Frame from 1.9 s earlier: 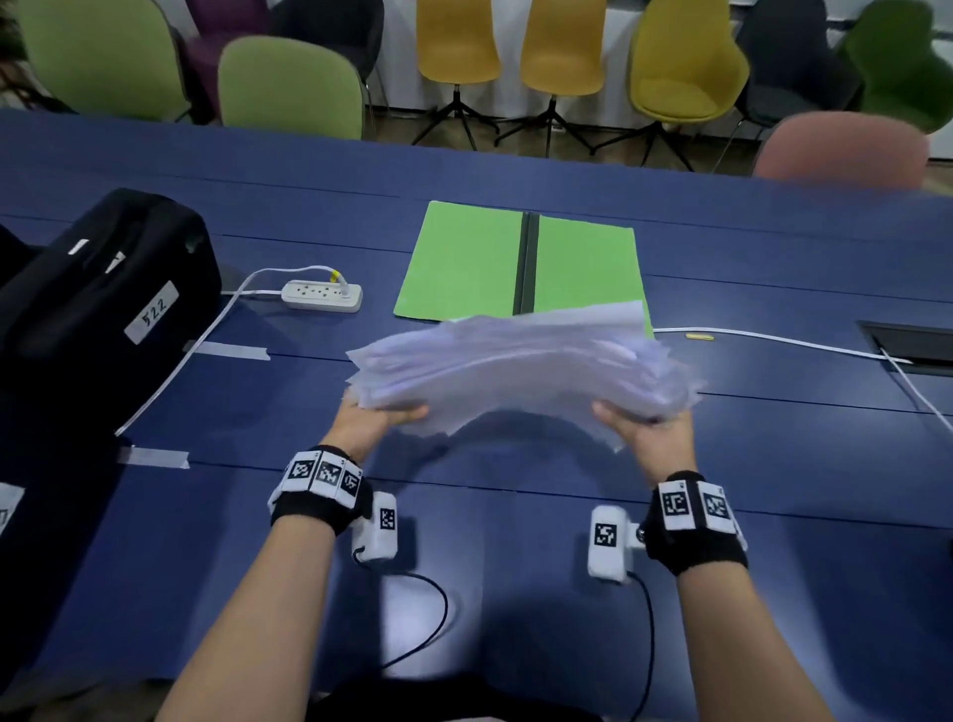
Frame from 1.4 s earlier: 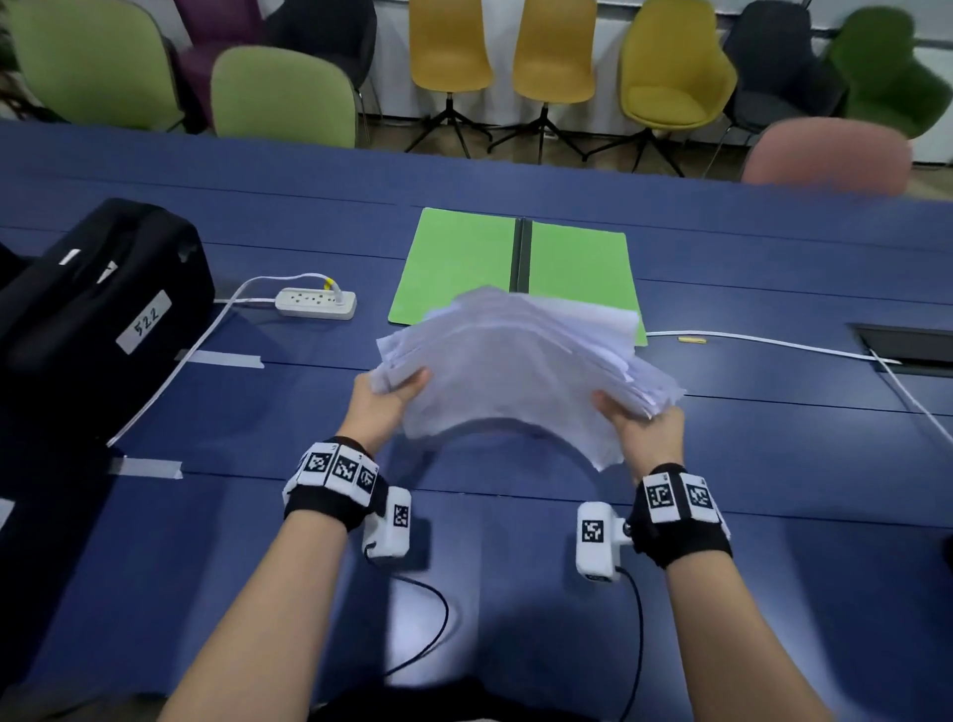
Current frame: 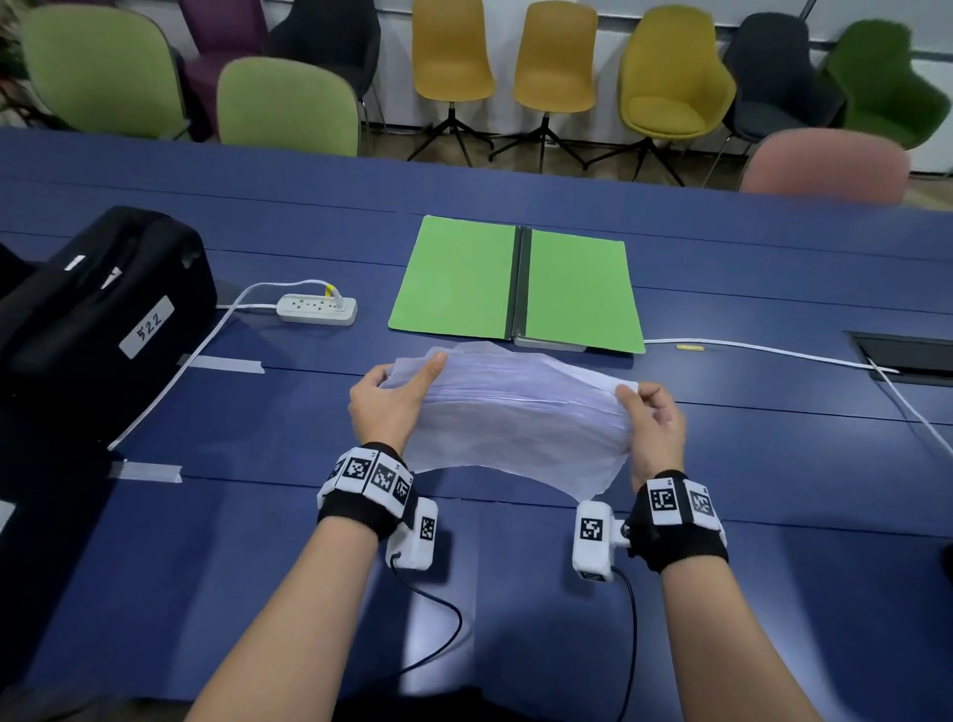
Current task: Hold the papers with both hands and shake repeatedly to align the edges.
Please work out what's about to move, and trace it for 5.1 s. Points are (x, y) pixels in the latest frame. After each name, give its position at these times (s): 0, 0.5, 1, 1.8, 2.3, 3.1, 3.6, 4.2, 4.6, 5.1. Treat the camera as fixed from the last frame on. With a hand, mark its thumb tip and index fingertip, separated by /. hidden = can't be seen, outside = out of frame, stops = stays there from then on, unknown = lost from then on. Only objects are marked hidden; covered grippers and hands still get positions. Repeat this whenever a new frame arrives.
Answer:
stack of white papers: (514, 417) (520, 416) (514, 414) (515, 412) (512, 436) (515, 424) (527, 367) (515, 421) (514, 411) (505, 429)
left hand: (441, 354)/(412, 379) (471, 335)/(434, 355) (455, 350)/(434, 353) (440, 329)/(425, 356) (471, 363)/(461, 367) (398, 368)/(374, 340) (425, 361)/(426, 351) (442, 363)/(423, 385) (437, 346)/(404, 356) (427, 371)/(408, 406)
right hand: (617, 386)/(626, 399) (604, 399)/(620, 414) (549, 479)/(579, 380) (574, 498)/(596, 424) (578, 452)/(585, 437) (599, 416)/(601, 415) (632, 370)/(644, 355) (618, 400)/(625, 382) (570, 421)/(599, 360) (570, 435)/(576, 347)

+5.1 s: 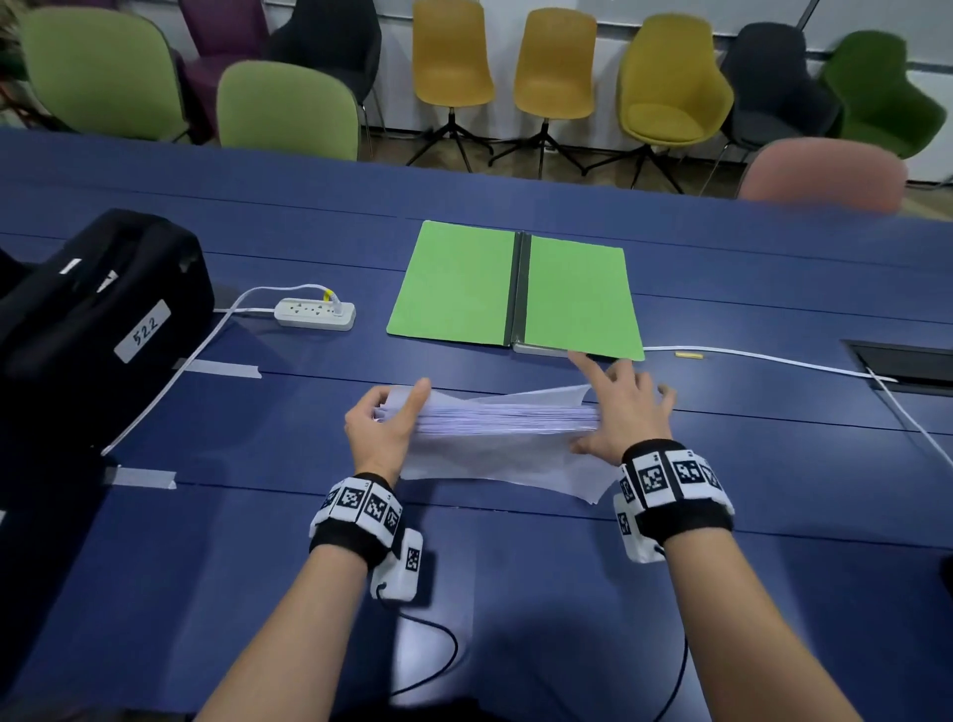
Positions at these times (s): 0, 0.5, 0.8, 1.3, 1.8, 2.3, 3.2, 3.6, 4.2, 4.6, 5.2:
stack of white papers: (503, 438) (504, 437) (478, 440) (521, 367) (524, 396) (524, 397) (526, 409) (525, 409) (512, 415) (505, 437) (502, 433)
left hand: (425, 379)/(406, 414) (423, 377)/(400, 376) (411, 427)/(381, 405) (467, 385)/(455, 357) (477, 310)/(455, 345) (488, 299)/(460, 313) (468, 312)/(457, 338) (486, 320)/(463, 330) (488, 370)/(478, 361) (530, 382)/(516, 372) (392, 390)/(391, 391)
right hand: (569, 444)/(576, 356) (533, 425)/(547, 417) (553, 425)/(566, 437) (558, 403)/(565, 389) (608, 342)/(591, 359) (594, 356)/(598, 360) (608, 361)/(598, 352) (597, 358)/(592, 350) (548, 380)/(570, 354) (536, 399)/(530, 361) (609, 409)/(604, 415)

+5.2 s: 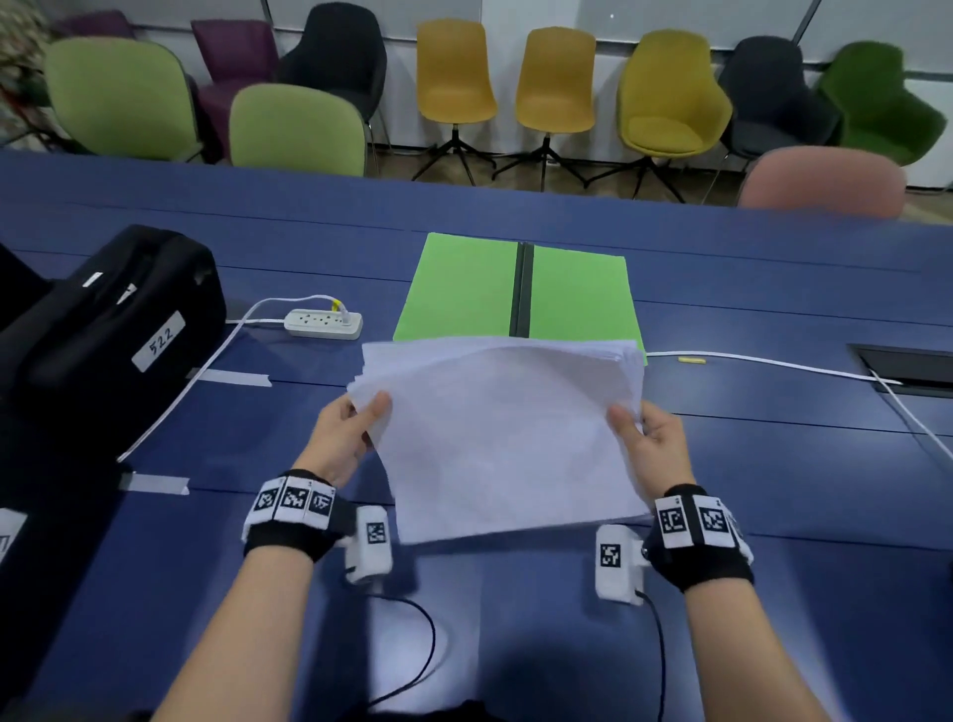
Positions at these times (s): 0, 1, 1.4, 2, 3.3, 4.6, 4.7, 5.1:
stack of white papers: (506, 435) (504, 433) (507, 433) (507, 446) (519, 426) (530, 415) (525, 412) (522, 445)
left hand: (399, 394)/(398, 396) (397, 388)/(398, 392) (417, 378)/(414, 378) (455, 404)/(451, 400) (468, 343)/(473, 371) (494, 357)/(495, 355) (494, 369)/(495, 363) (539, 386)/(531, 393)
right hand: (611, 411)/(606, 416) (599, 404)/(599, 407) (593, 405)/(594, 399) (556, 430)/(559, 427) (582, 365)/(565, 374) (576, 369)/(582, 349) (569, 381)/(573, 364) (564, 397)/(564, 389)

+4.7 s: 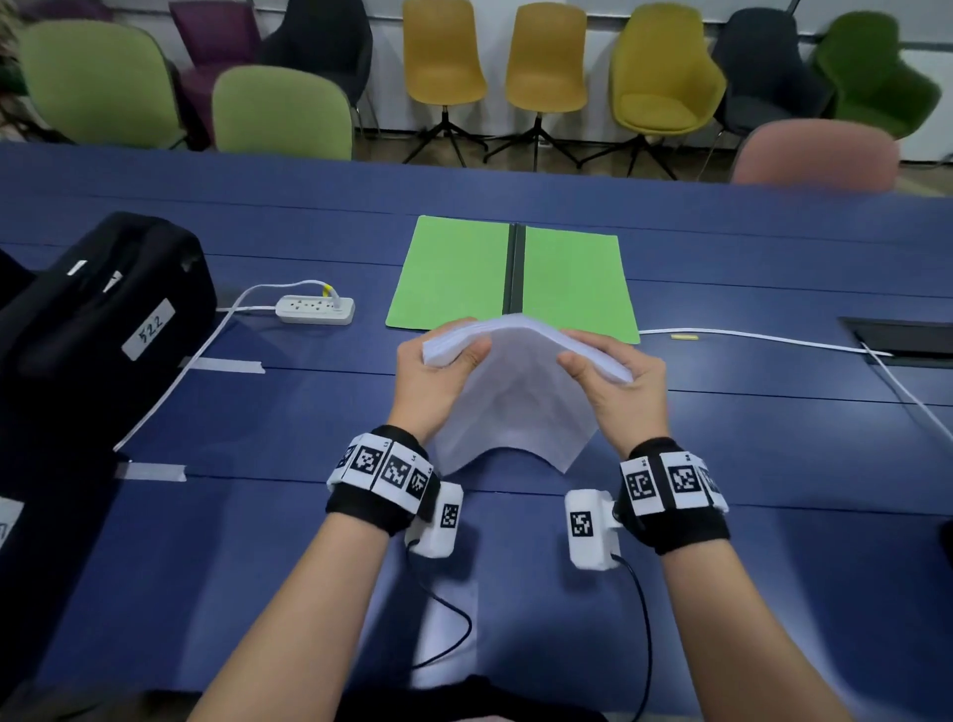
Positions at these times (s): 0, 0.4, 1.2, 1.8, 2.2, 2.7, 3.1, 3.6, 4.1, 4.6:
stack of white papers: (515, 387) (513, 420) (518, 423) (512, 408) (506, 438) (506, 350) (522, 412) (518, 401) (513, 403) (505, 397)
left hand: (484, 345)/(484, 338) (529, 360)/(521, 367) (446, 427)/(435, 413) (444, 371)/(437, 385) (476, 385)/(461, 382) (422, 333)/(408, 323) (487, 395)/(484, 372) (466, 333)/(460, 357) (467, 326)/(470, 339) (482, 389)/(470, 387)
right hand: (559, 355)/(562, 337) (554, 371)/(555, 364) (578, 434)/(585, 423) (579, 396)/(584, 391) (559, 415)/(568, 411) (582, 367)/(582, 368) (561, 399)/(569, 386) (587, 347)/(590, 369) (565, 354)/(558, 353) (534, 402)/(539, 398)

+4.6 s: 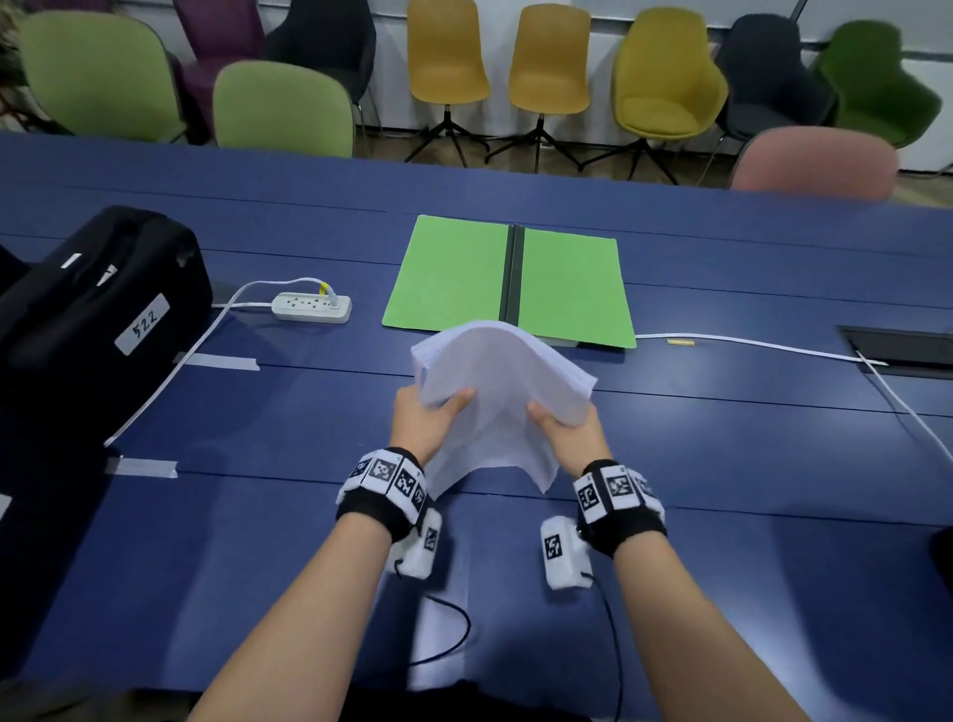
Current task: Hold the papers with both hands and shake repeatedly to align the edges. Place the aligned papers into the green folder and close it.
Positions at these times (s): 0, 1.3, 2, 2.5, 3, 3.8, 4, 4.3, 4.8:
stack of white papers: (499, 399) (454, 451) (423, 353) (423, 414) (427, 433) (509, 446) (556, 471) (568, 490) (540, 491)
green folder: (511, 278) (510, 264) (510, 318) (496, 419) (481, 499) (467, 493) (472, 493) (474, 495) (462, 492)
left hand: (476, 391)/(464, 389) (407, 456)/(404, 460) (372, 373)/(378, 377) (375, 430)/(375, 424) (376, 447)/(370, 443) (463, 449)/(459, 447) (364, 483)/(321, 482) (367, 539)/(290, 511) (356, 529)/(284, 497)
right hand: (527, 405)/(532, 400) (623, 341)/(637, 355) (620, 407)/(625, 388) (605, 497)/(623, 484) (628, 574)/(653, 547) (541, 472)/(550, 470) (595, 490)/(607, 489) (609, 507)/(632, 514) (583, 513)/(600, 517)

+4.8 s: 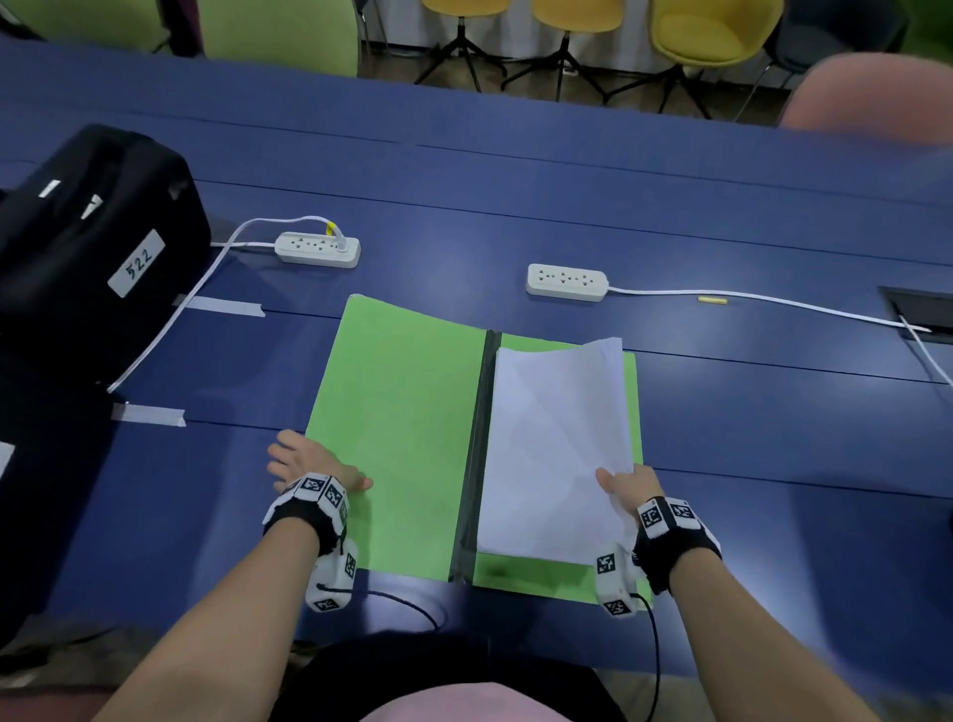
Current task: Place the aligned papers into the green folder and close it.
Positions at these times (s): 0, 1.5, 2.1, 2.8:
green folder: (476, 450) (574, 468) (542, 461) (456, 454)
left hand: (369, 484)/(296, 450) (487, 446)/(473, 438) (490, 451)/(441, 444) (369, 466)/(356, 464)
right hand: (601, 476)/(617, 480) (664, 472)/(657, 452) (623, 498)/(624, 500) (533, 490)/(530, 479)

